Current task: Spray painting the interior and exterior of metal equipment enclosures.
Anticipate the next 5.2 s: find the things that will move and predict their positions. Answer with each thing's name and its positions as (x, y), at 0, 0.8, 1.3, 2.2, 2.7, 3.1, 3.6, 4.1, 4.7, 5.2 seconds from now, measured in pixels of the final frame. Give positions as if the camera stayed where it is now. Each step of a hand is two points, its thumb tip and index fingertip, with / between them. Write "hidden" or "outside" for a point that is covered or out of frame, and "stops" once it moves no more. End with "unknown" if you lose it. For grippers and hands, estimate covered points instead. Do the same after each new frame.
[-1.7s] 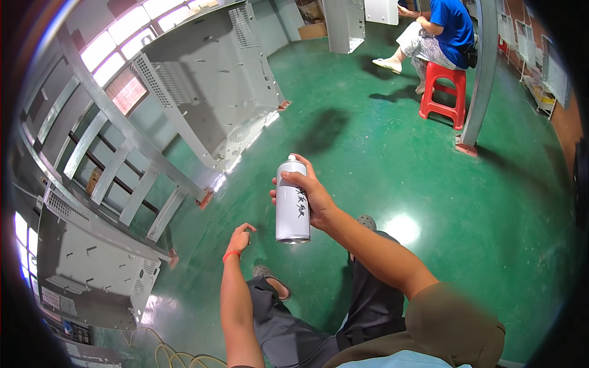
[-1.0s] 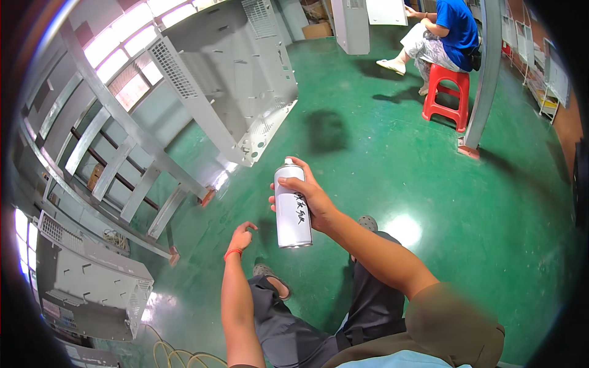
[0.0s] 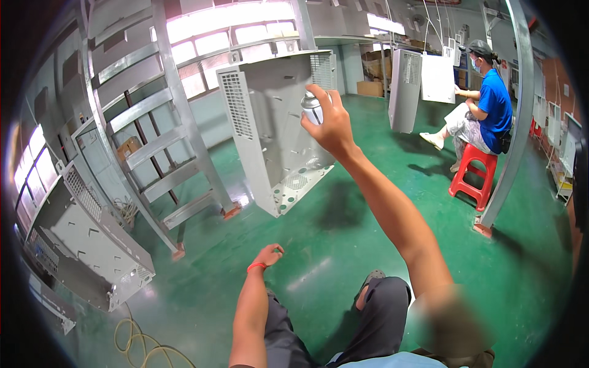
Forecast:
white spray paint can: (315, 112) (343, 160) (317, 183) (218, 145) (232, 136) (329, 167) (365, 176) (373, 169) (373, 164) (374, 163)
gray vented metal enclosure: (279, 124) (279, 124) (250, 121) (258, 111) (275, 100) (294, 94) (309, 95) stops
left hand: (280, 255)/(282, 251) (282, 213)/(280, 220) (272, 190)/(277, 200) (249, 203)/(256, 200) (260, 198)/(269, 197) (262, 204)/(270, 203) (297, 226)/(293, 222) (307, 222)/(310, 221) (308, 216)/(314, 216) (312, 213)/(317, 214)
right hand: (308, 113)/(312, 87) (330, 152)/(350, 128) (307, 173)/(325, 148) (201, 146)/(206, 103) (215, 139)/(222, 98) (318, 172)/(320, 140) (361, 160)/(368, 152) (367, 152)/(372, 145) stops

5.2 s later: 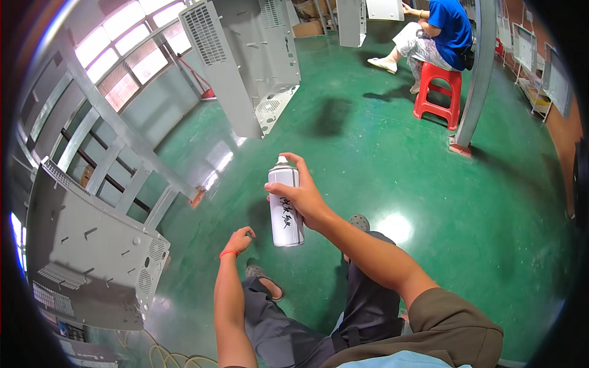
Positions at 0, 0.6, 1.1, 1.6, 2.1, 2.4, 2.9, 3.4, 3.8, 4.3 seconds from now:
white spray paint can: (286, 203) (288, 199) (298, 186) (304, 175) (308, 168) (310, 167) (308, 169) (273, 91) (247, 45) (260, 35)
gray vented metal enclosure: (245, 61) (245, 61) (245, 61) (245, 61) (245, 61) (245, 61) (245, 61) (245, 61) (214, 67) (223, 56)
left hand: (246, 240)/(253, 236) (248, 233)/(254, 229) (253, 224)/(258, 221) (258, 218)/(261, 215) (260, 213)/(265, 209) (262, 213)/(266, 209) (259, 212)/(265, 208) (279, 181)/(272, 182) (252, 138)/(261, 147) (246, 136)/(252, 140)
right hand: (268, 187)/(283, 157) (270, 182)/(284, 153) (279, 170)/(291, 145) (288, 158)/(297, 135) (292, 151)/(301, 130) (292, 151)/(301, 129) (292, 152)/(301, 128) (259, 91)/(263, 59) (239, 48)/(239, 22) (248, 39)/(251, 13)

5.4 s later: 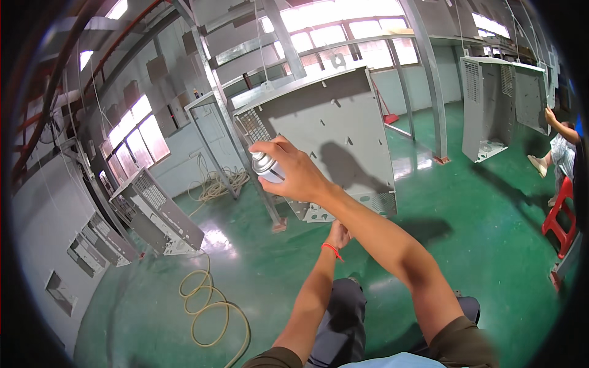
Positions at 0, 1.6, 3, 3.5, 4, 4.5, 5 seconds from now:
white spray paint can: (271, 172) (455, 208) (486, 196) (488, 191) (487, 190) stops
gray vented metal enclosure: (322, 138) (358, 136) stops
left hand: (348, 211)/(359, 210) (394, 245)/(392, 244) (421, 236)/(417, 236) (425, 232)/(421, 233) (426, 230)/(422, 231) (428, 229)/(423, 230) (440, 218)/(438, 215)
right hand: (266, 177)/(260, 145) (450, 191)/(464, 173) (481, 178)/(490, 166) (483, 175)/(491, 163) (482, 174)/(491, 162) (483, 173)/(491, 161) (487, 171)/(495, 158)

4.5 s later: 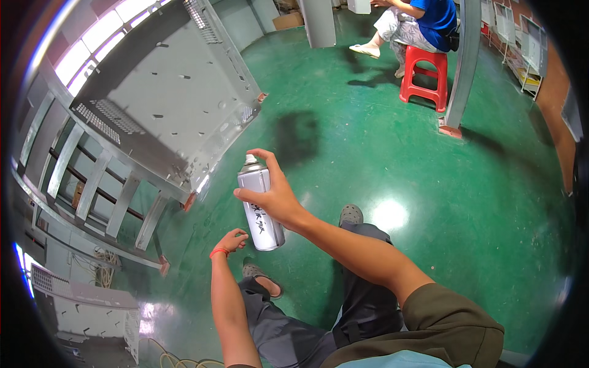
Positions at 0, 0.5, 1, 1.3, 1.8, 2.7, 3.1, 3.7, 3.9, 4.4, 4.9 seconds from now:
white spray paint can: (260, 205) (254, 205) (285, 172) (264, 144) (177, 61) (132, 131) (95, 160) (155, 140) (248, 124) (307, 121) (305, 122)
gray vented metal enclosure: (168, 99) (168, 99) (158, 109) (147, 108) (143, 107) (137, 104) (137, 103) (134, 104) (137, 107) (115, 158) (117, 165)
left hand: (247, 235)/(246, 235) (250, 222)/(246, 216) (237, 180)/(217, 163) (238, 179)/(215, 159) (248, 171)/(219, 151) (242, 173)/(215, 158) (245, 169)/(225, 157) (236, 171)/(212, 158) (219, 182)/(198, 173) (174, 237)/(146, 236) (224, 236)/(218, 234)
right hand: (237, 194)/(251, 154) (244, 184)/(256, 145) (266, 158)/(276, 126) (245, 140)/(253, 99) (174, 70)/(159, 40) (125, 145)/(105, 107) (97, 176)/(74, 143) (160, 152)/(136, 115) (244, 142)/(229, 104) (290, 112)/(290, 88) (286, 109)/(292, 87)

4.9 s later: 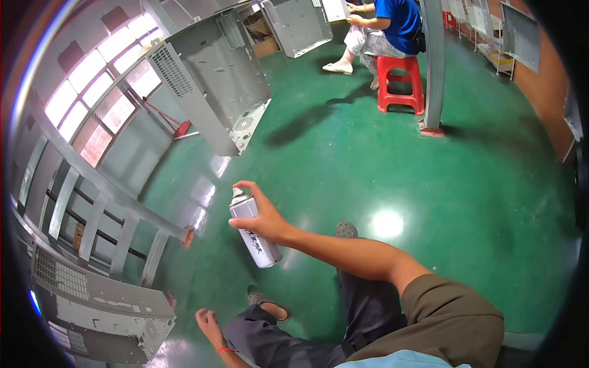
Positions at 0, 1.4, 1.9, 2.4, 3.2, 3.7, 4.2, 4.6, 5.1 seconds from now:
white spray paint can: (255, 230) (286, 197) (281, 176) (271, 160) (205, 85) (213, 104) (185, 116) (176, 116) (225, 106)
gray vented metal enclosure: (212, 83) (212, 83) (212, 83) (212, 83) (212, 83) (181, 117) (196, 93) (193, 88) (187, 95)
left hand: (211, 314)/(205, 310) (270, 256)/(268, 254) (266, 246)/(266, 250) (262, 233)/(263, 234) (265, 203)/(263, 204) (231, 163)/(239, 164) (235, 162)/(239, 158) (230, 164)/(234, 166) (237, 169)/(239, 168)
right hand: (231, 221)/(236, 186) (268, 174)/(268, 157) (262, 163)/(263, 147) (261, 154)/(265, 124) (199, 89)/(193, 68) (207, 108)/(199, 85) (171, 126)/(165, 92) (165, 130)/(155, 99) (217, 118)/(207, 90)

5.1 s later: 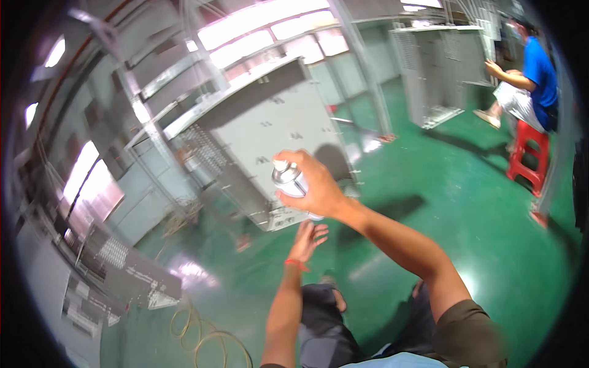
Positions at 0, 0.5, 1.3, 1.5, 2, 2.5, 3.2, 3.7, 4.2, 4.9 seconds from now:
white spray paint can: (294, 186) (389, 200) hidden hidden hidden hidden (395, 172) (405, 205) (408, 200) (406, 76)
gray vented metal enclosure: (267, 143) (179, 225) stops
left hand: (309, 223)/(314, 220) (329, 241)/(326, 235) (351, 258)/(349, 255) (351, 257)/(348, 255) unknown
right hand: (280, 194)/(279, 158) (388, 176)/(400, 164) (376, 174)/(395, 161) (377, 176)/(396, 162) (375, 177)/(395, 162) (376, 176)/(395, 161) (374, 178)/(393, 162) (390, 184)/(409, 168) (404, 179)/(415, 167) (402, 81)/(407, 58)

